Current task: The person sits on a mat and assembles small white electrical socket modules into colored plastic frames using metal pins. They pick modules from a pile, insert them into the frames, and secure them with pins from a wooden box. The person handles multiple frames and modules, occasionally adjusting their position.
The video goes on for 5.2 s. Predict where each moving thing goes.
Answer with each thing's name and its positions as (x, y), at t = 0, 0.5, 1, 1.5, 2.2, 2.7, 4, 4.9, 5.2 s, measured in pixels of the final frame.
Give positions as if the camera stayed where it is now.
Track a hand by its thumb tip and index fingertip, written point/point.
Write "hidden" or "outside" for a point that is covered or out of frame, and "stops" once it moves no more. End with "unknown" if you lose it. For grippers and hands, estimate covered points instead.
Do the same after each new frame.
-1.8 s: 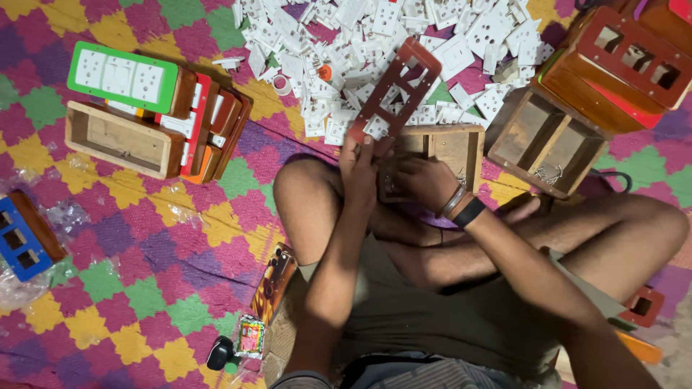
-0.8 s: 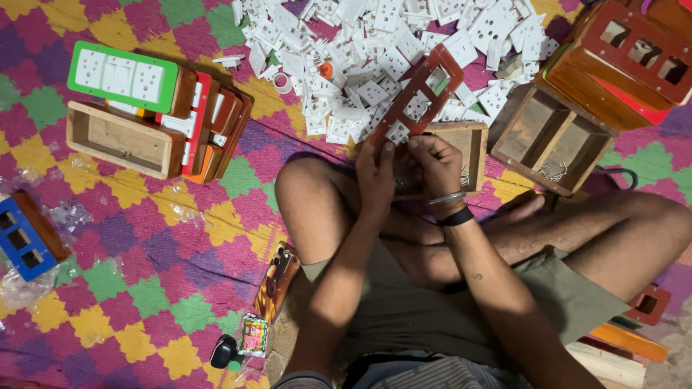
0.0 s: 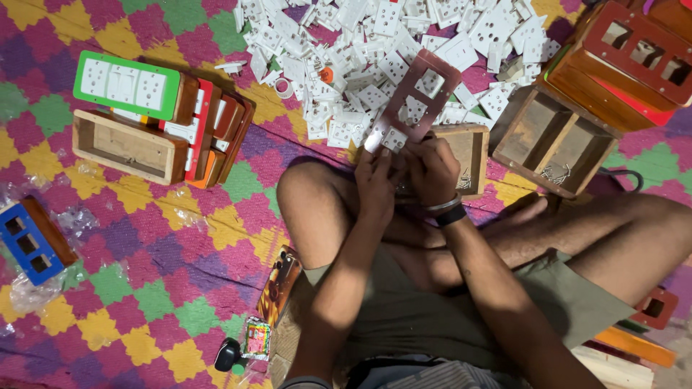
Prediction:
dark red three-slot plastic frame: (413, 107) (401, 112) (401, 112) (402, 112) (382, 106) (408, 107) (441, 126) stops
white socket module: (394, 139) (385, 141) (386, 141) (387, 141) (370, 136) (388, 137) (415, 152) stops
left hand: (386, 153)/(385, 141) (380, 153)/(379, 140) (379, 150)/(379, 139) (380, 151)/(381, 141) (366, 148)/(362, 133) (381, 148)/(380, 132) (408, 159)/(407, 137) stops
right hand: (407, 149)/(411, 145) (389, 181)/(398, 153) (395, 179)/(406, 155) (401, 170)/(408, 154) (395, 179)/(401, 180) (410, 175)/(411, 168) (425, 149)/(424, 144) stops

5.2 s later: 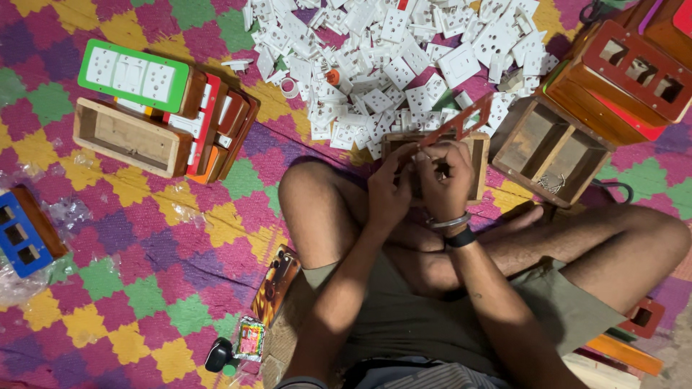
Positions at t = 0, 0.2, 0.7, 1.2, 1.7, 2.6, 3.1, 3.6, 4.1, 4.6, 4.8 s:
dark red three-slot plastic frame: (446, 133) (449, 134) (445, 132) (448, 132) (449, 130) (458, 141) (453, 139) (449, 138) (451, 136) (452, 140) (454, 141)
right hand: (424, 153)/(429, 152) (436, 145)/(438, 147) (437, 151)/(436, 146) (433, 156)/(435, 149) (436, 148)/(442, 148) (437, 161)/(454, 164) (433, 161)/(436, 158) (428, 163)/(433, 161) (437, 154)/(440, 157) (432, 155)/(437, 161) (439, 152)/(441, 159)

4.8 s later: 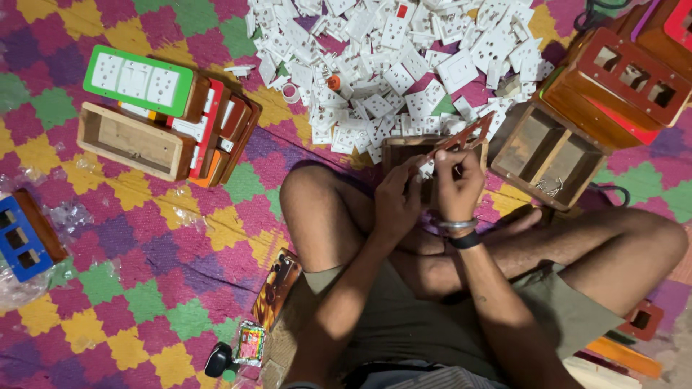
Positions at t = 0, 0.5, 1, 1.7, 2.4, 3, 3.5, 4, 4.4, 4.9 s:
right hand: (438, 155)/(441, 162) (428, 169)/(432, 169) (435, 172)/(435, 166) (443, 169)/(443, 162) (444, 171)/(445, 165) (437, 172)/(437, 170) (435, 169)/(437, 166) (436, 169)/(438, 165) (436, 171)/(439, 168) (444, 162)/(453, 163)

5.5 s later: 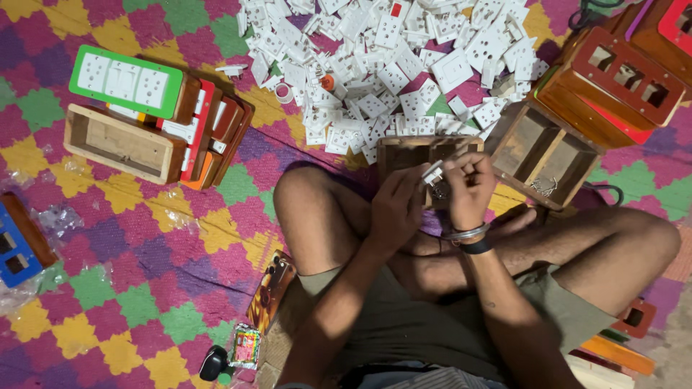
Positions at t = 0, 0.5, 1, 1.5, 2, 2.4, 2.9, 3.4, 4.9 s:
dark red three-slot plastic frame: (451, 162) (425, 153) (303, 84) (307, 74) (321, 74) (359, 74) (390, 89) (369, 85) (401, 110)
white socket module: (432, 174) (393, 169) (294, 120) (298, 109) (312, 106) (342, 102) (370, 110) (350, 107) (380, 131)
white switch module: hidden hidden hidden hidden hidden (426, 37) (390, 96) (366, 90) (398, 117)
left hand: (418, 185)/(426, 165) (365, 157)/(382, 135) (264, 119)/(278, 90) (263, 108)/(279, 78) (285, 104)/(298, 79) (320, 93)/(331, 73) (349, 95)/(371, 76) (328, 94)/(344, 75) (359, 114)/(383, 98)
right hand: (454, 162)/(458, 163) (443, 163)/(438, 173) (421, 92)/(425, 74) (400, 84)/(400, 68) (404, 1)/outside (431, 43)/(430, 13) (391, 95)/(394, 71) (416, 40)/(417, 38) (405, 107)/(416, 102)

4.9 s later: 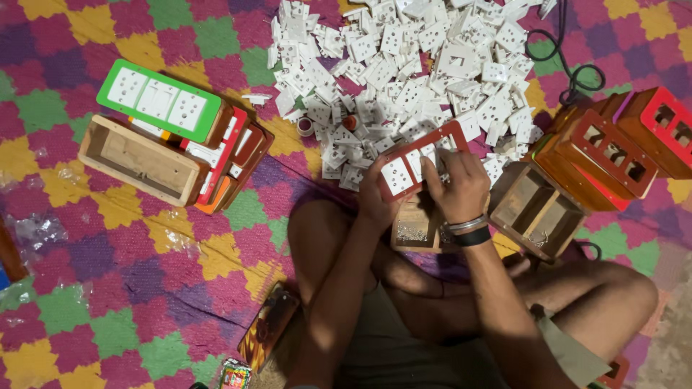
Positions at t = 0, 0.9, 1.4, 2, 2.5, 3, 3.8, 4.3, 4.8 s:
dark red three-slot plastic frame: (422, 161) (428, 180) (419, 181) (426, 185) (429, 188) (431, 187) (440, 195) stops
white socket module: (397, 176) (398, 188) (390, 191) (398, 199) (402, 199) (403, 199) (411, 206) stops
white switch module: (415, 165) (420, 183) (412, 183) (420, 189) (423, 190) (424, 189) (433, 197) stops
white switch module: (430, 157) (433, 179) (426, 180) (433, 184) (436, 186) (437, 185) (446, 193) stops
left hand: (379, 158)/(402, 146) (381, 168)/(402, 162) (376, 170)/(397, 161) (382, 180)/(404, 170) (385, 181)/(406, 170) (386, 179)/(406, 170) (395, 183)/(417, 176) (393, 186)/(421, 180) (395, 186)/(420, 182)
right hand: (429, 159)/(440, 157) (443, 236)/(441, 224) (443, 237)/(446, 232) (440, 231)/(440, 227) (453, 232)/(457, 229) (444, 246)/(447, 243) (460, 215)/(457, 208) (452, 208)/(465, 218) (456, 207)/(459, 210)

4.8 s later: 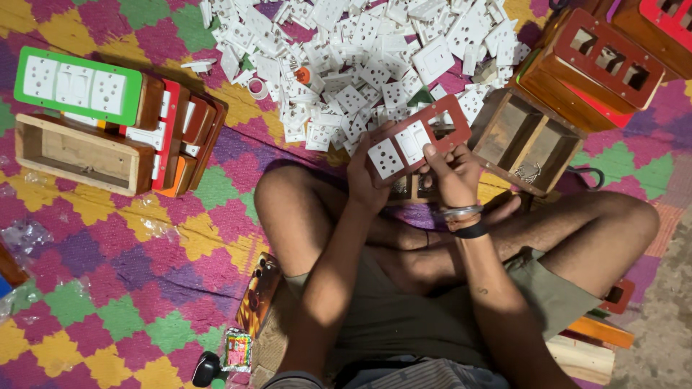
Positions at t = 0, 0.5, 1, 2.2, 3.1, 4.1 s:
left hand: (362, 135)/(389, 126) (363, 137)/(390, 127) (353, 132)/(376, 119) (370, 136)/(396, 127) (361, 138)/(388, 131) (352, 135)/(375, 123)
right hand: (430, 147)/(435, 150) (429, 148)/(438, 153) (428, 186)/(424, 172) (425, 158)/(429, 160) (421, 158)/(426, 147) (426, 180)/(426, 175)

